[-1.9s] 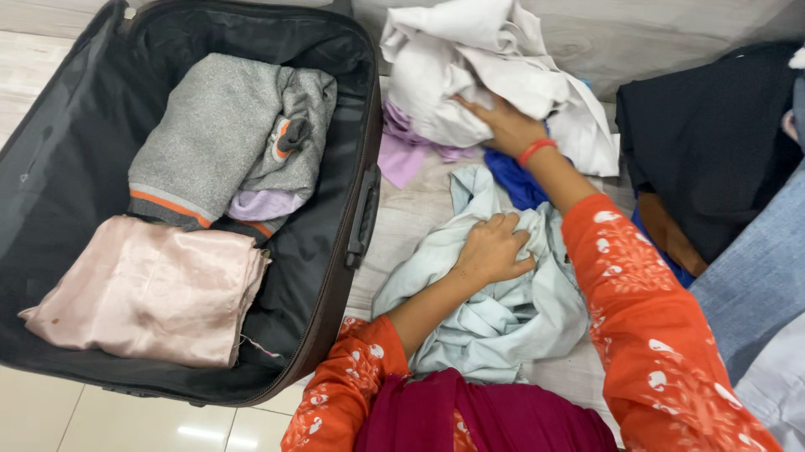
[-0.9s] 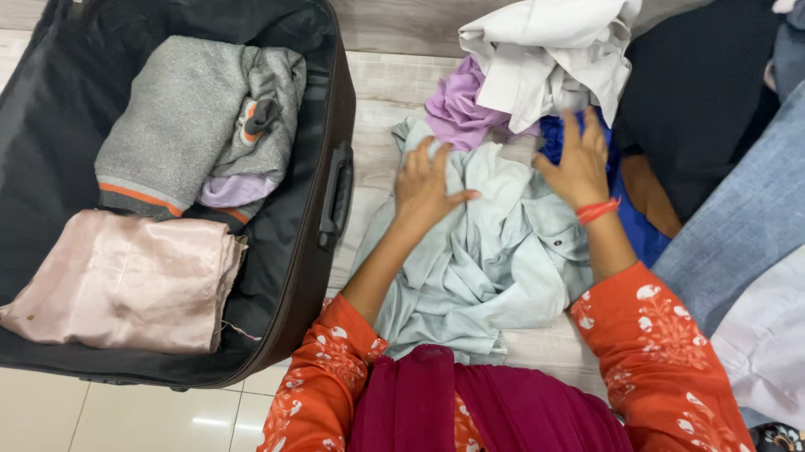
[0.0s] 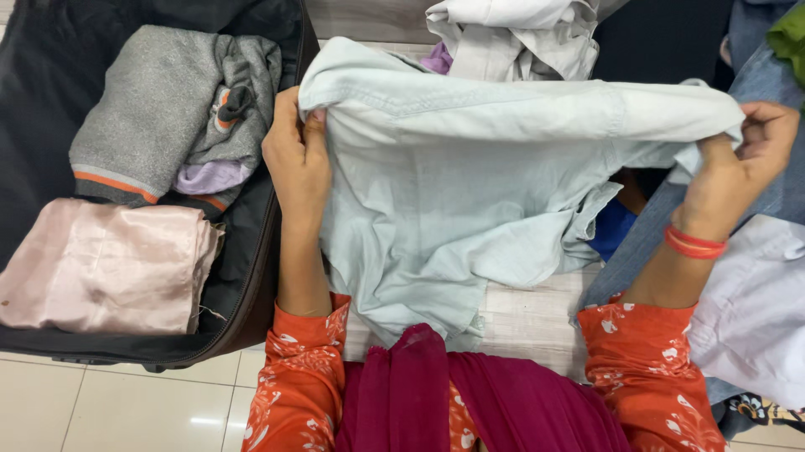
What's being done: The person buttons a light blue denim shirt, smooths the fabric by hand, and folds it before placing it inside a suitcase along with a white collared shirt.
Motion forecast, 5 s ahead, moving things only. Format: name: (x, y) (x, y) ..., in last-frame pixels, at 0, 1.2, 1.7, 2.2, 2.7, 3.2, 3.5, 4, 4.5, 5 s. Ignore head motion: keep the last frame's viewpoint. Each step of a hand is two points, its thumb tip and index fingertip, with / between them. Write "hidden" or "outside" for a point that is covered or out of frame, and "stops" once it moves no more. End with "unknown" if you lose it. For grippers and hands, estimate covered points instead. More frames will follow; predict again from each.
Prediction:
light blue denim shirt: (472, 176) (466, 166) (460, 164) (455, 164) (460, 163) (455, 164) (458, 165) (458, 168) (462, 172) (455, 173)
left hand: (321, 109)/(318, 96) (376, 157)/(370, 150) (399, 233)/(390, 198) (417, 227)/(411, 220) (437, 254)/(425, 232) (417, 248)/(423, 235) (418, 246)/(419, 231) (430, 249)/(424, 220) (430, 246)/(430, 232) (418, 254)/(421, 234)
right hand: (701, 134)/(719, 121) (715, 141)/(715, 130) (482, 213)/(482, 200) (459, 211)/(474, 199) (444, 230)/(440, 217) (442, 240)/(434, 229) (440, 246)/(433, 231) (439, 244)/(434, 233) (447, 239)/(437, 231) (440, 227)/(439, 214)

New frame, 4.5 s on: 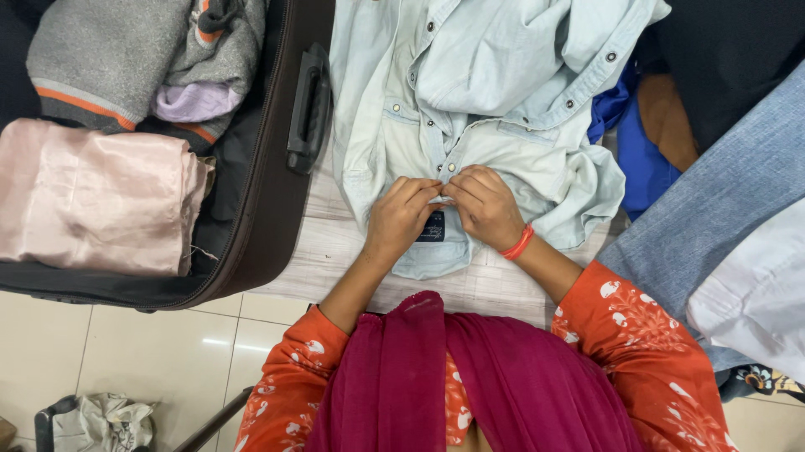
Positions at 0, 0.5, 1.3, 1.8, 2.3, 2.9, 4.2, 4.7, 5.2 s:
light blue denim shirt: (481, 119) (472, 119) (470, 121) (461, 127) (457, 128) (458, 132) (476, 149) (471, 159) (468, 152)
left hand: (438, 205)/(438, 189) (424, 212)/(428, 191) (436, 190)/(454, 186) (419, 196)/(427, 190) (422, 198)/(429, 193) (443, 207)/(443, 197) (396, 213)/(402, 208) (342, 193)/(372, 167) (392, 208)/(382, 181)
right hand: (457, 198)/(446, 189) (450, 184)/(450, 167) (455, 181)/(463, 166) (442, 198)/(445, 182) (447, 195)/(438, 193) (446, 192)/(443, 186) (512, 122)/(557, 103) (492, 174)/(515, 154) (430, 202)/(417, 193)

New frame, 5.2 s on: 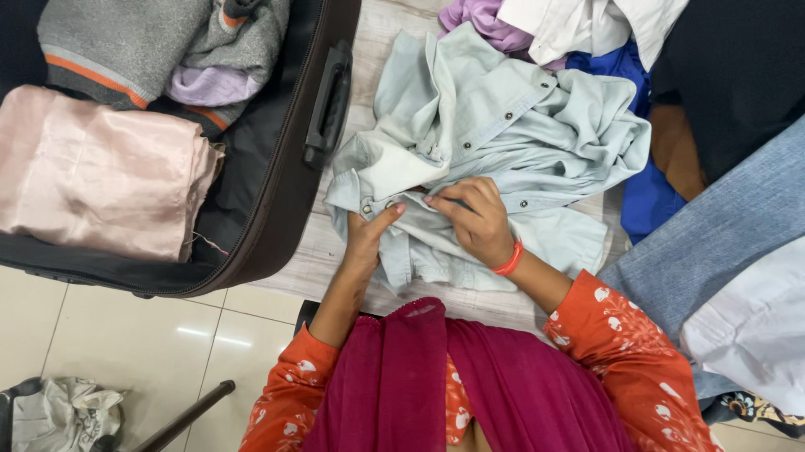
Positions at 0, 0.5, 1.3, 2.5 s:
left hand: (401, 211)/(392, 183) (391, 225)/(386, 191) (400, 223)/(398, 196) (418, 226)/(417, 210)

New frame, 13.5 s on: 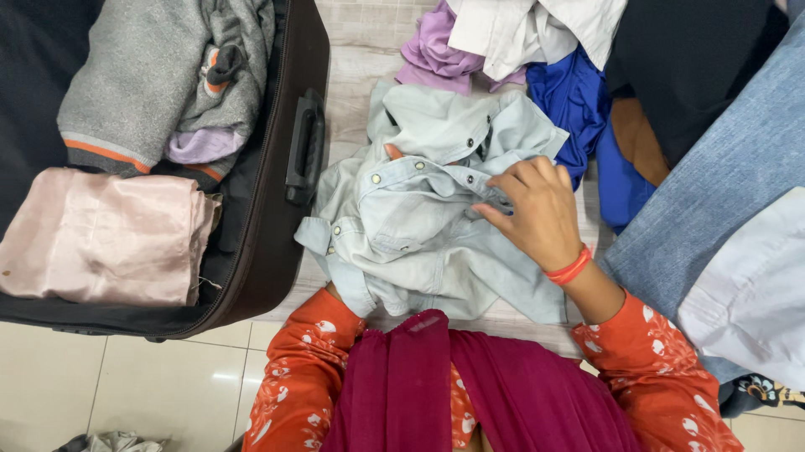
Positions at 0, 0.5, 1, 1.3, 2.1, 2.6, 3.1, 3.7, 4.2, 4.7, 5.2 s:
right hand: (482, 207)/(494, 189) (482, 199)/(483, 182) (483, 196)/(487, 185) (484, 196)/(475, 162) (485, 184)/(481, 171) (520, 170)/(503, 153) (493, 202)/(478, 189) (536, 192)/(547, 173) (540, 192)/(543, 177) (537, 191)/(541, 177) (536, 186)/(547, 167)

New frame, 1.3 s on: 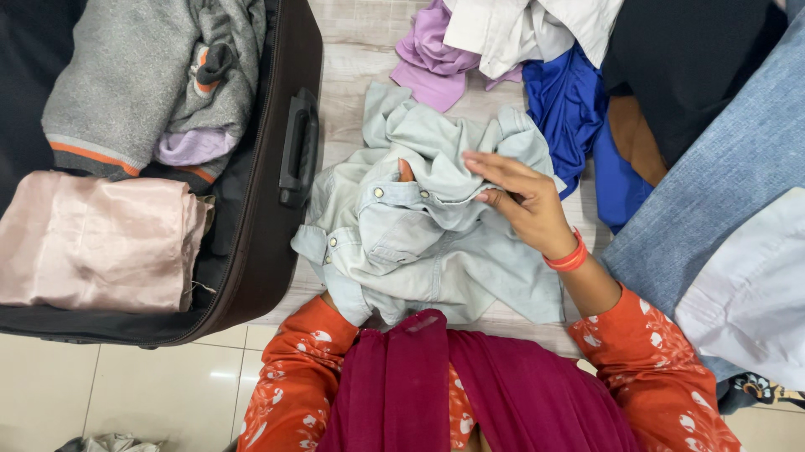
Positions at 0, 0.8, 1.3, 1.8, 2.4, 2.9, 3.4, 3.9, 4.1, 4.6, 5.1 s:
left hand: (444, 207)/(411, 160) (440, 209)/(416, 161) (438, 206)/(418, 155) (446, 204)/(432, 153) (443, 226)/(441, 176) (442, 230)/(444, 183) (440, 233)/(447, 188) (443, 237)/(452, 195) (444, 238)/(455, 197) (449, 235)/(463, 193) (430, 150)/(453, 131)
right hand: (480, 197)/(471, 163) (481, 185)/(477, 172) (516, 170)/(499, 153) (490, 203)/(474, 191) (532, 194)/(544, 175) (537, 194)/(540, 179) (534, 193)/(538, 179) (532, 188)/(544, 169) (526, 193)/(536, 152) (523, 188)/(519, 173) (493, 214)/(506, 178)

